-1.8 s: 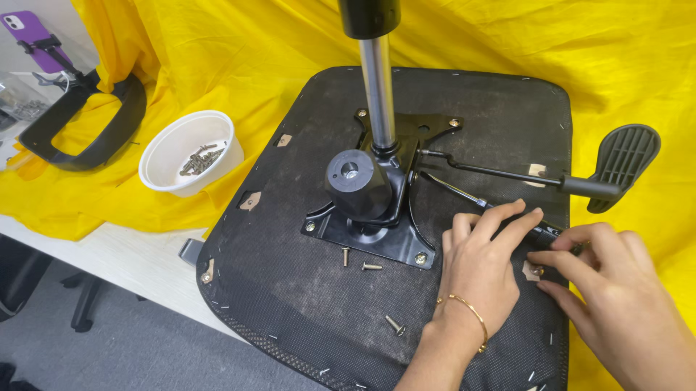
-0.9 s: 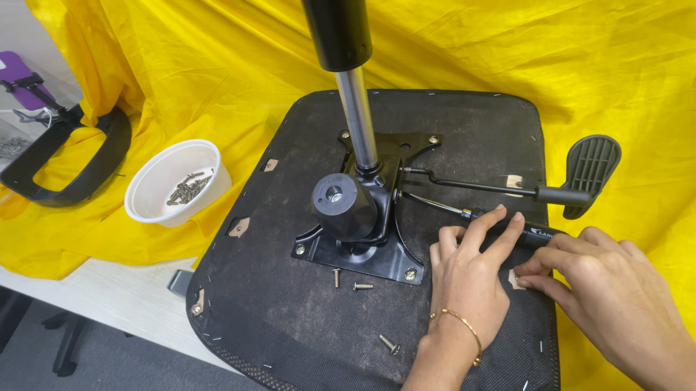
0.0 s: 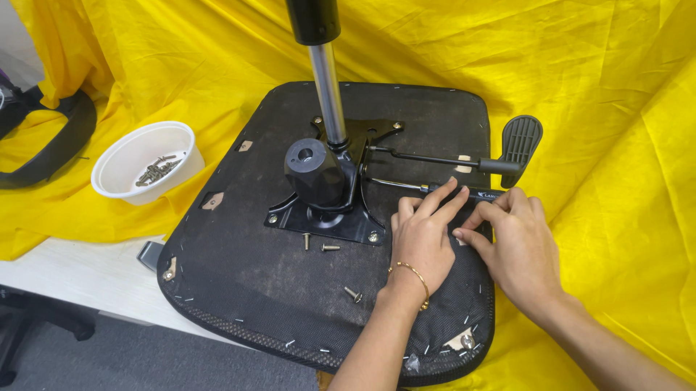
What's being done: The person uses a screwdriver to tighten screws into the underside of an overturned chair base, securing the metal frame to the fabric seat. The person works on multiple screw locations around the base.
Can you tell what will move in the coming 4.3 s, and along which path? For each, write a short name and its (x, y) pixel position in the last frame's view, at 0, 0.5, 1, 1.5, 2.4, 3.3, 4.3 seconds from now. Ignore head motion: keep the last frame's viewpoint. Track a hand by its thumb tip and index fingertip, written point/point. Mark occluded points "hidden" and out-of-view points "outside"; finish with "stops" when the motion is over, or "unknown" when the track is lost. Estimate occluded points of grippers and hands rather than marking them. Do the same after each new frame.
black-handled screwdriver: (437, 190) (439, 206) (394, 224) (393, 222) (385, 225) (399, 211) (412, 188)
silver screw: (329, 248) hidden hidden hidden hidden (332, 238) (377, 200)
left hand: (445, 233)/(468, 190) (359, 261)/(357, 227) (345, 250)/(336, 233) (340, 250)/(333, 243) (351, 253)/(360, 226) (328, 227)/(328, 227) (390, 198)/(380, 185)
right hand: (461, 238)/(473, 229) (455, 241)/(447, 208) (394, 270)/(389, 247) (396, 279)/(388, 251) (392, 295)/(372, 257) (393, 268)/(391, 240) (424, 219)/(426, 200)

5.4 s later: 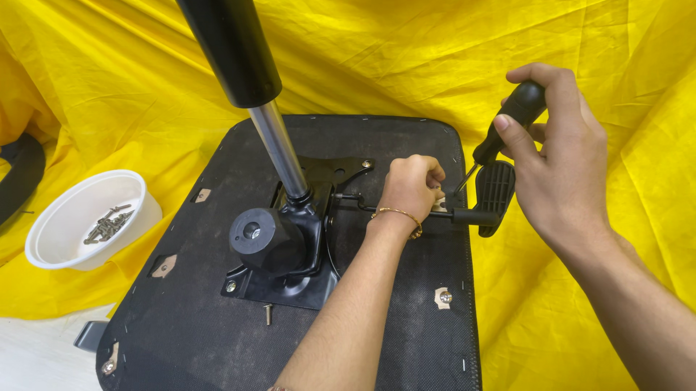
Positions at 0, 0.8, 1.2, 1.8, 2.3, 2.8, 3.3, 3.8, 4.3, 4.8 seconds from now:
black-handled screwdriver: (495, 141) (474, 142) (483, 142) (471, 151) (468, 153) (463, 148) (479, 155) (481, 166) (476, 159) (477, 161)
left hand: (436, 192)/(442, 176) (434, 201)/(440, 186) (439, 210)/(439, 185) (433, 198)/(430, 198) (452, 196)/(438, 210) (461, 201)/(441, 218) (440, 236)/(443, 210) (436, 236)/(445, 210) stops
right hand: (499, 116)/(518, 77) (473, 119)/(481, 76) (488, 114)/(505, 64) (471, 128)/(480, 76) (465, 131)/(474, 81) (452, 127)/(462, 75) (478, 125)/(498, 94) (481, 137)/(508, 111) (467, 151)/(490, 104) (473, 155)/(497, 113)

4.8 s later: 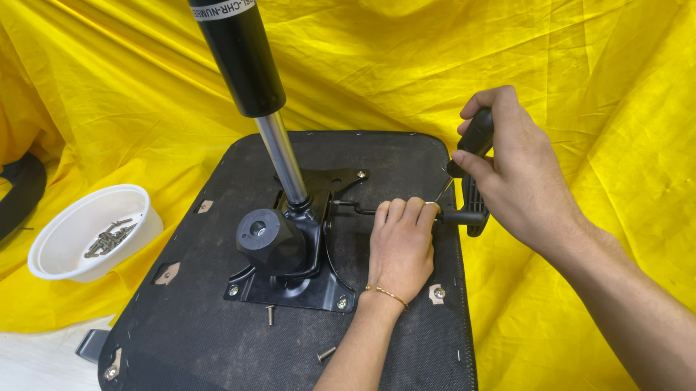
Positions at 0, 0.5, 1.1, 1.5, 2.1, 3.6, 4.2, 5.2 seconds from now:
right hand: (457, 153)/(476, 116) (451, 166)/(468, 122) (462, 157)/(473, 112) (457, 163)/(462, 118) (478, 158)/(490, 116) (473, 159)/(478, 120) (457, 138)/(439, 97) (448, 121)/(461, 108)

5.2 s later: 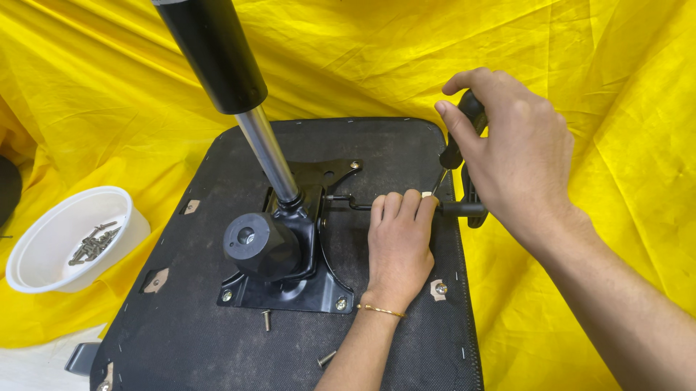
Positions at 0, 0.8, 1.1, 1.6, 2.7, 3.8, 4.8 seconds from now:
black-handled screwdriver: (454, 150) (441, 149) (430, 149) (447, 149) (473, 143) (461, 140) (468, 138)
left hand: (418, 230)/(433, 203) (420, 228)/(435, 201) (419, 229)/(432, 199) (443, 211)/(425, 189) (429, 199)/(412, 173) (425, 194)/(426, 191) (424, 190)/(426, 193)
right hand: (446, 109)/(459, 94) (428, 97)/(447, 93) (411, 122)/(404, 91) (441, 114)/(454, 51) (475, 126)/(495, 65) (471, 105)/(460, 64) (477, 88)/(487, 52)

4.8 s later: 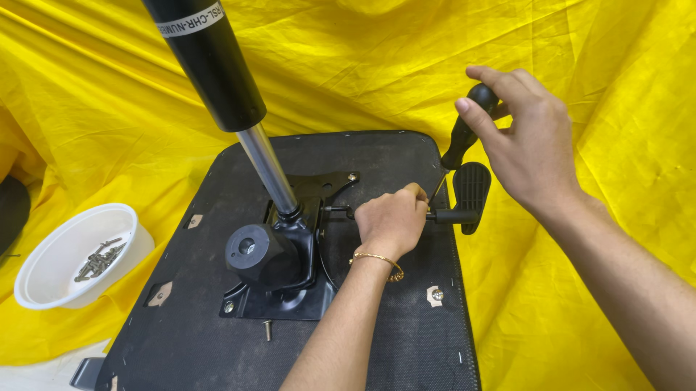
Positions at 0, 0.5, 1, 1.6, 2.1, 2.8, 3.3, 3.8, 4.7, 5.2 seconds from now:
black-handled screwdriver: (457, 149) (449, 159) (448, 150) (442, 151) (446, 152) (431, 148) (448, 153) (430, 155) (453, 149) (445, 149)
right hand: (462, 103)/(470, 70) (448, 121)/(460, 100) (452, 128)/(446, 74) (445, 117)/(435, 80) (447, 129)/(445, 74) (425, 120)/(432, 75) (438, 109)/(477, 91) (432, 123)/(428, 89) (453, 110)/(475, 90) (437, 111)/(452, 87)

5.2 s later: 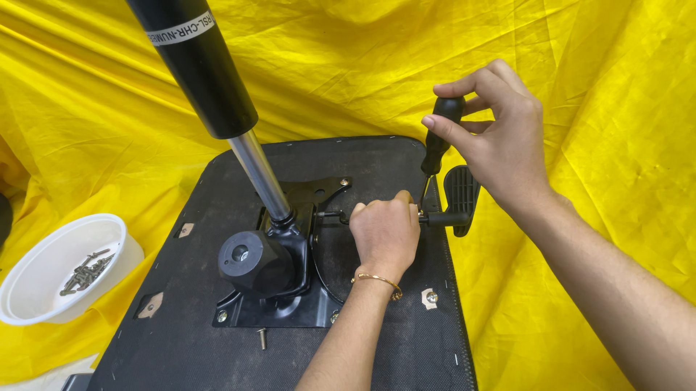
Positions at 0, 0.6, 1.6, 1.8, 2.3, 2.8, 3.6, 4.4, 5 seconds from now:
black-handled screwdriver: (435, 153) (404, 171) (426, 149) (419, 153) (433, 152) (416, 168) (436, 167) (442, 159) (441, 176)
left hand: (413, 203)/(408, 215) (413, 202)/(407, 215) (411, 207)/(409, 215) (412, 206)/(411, 213) (413, 204)/(411, 213) (412, 204)/(409, 214) (413, 206)/(409, 216) (406, 238)/(417, 216) (393, 246)/(413, 212)
right hand: (427, 115)/(440, 91) (376, 149)/(381, 120) (431, 141)/(429, 82) (414, 138)/(407, 78) (440, 131)/(433, 95) (395, 147)/(404, 112) (422, 146)/(453, 114) (430, 123)/(467, 113) (434, 145)/(455, 131)

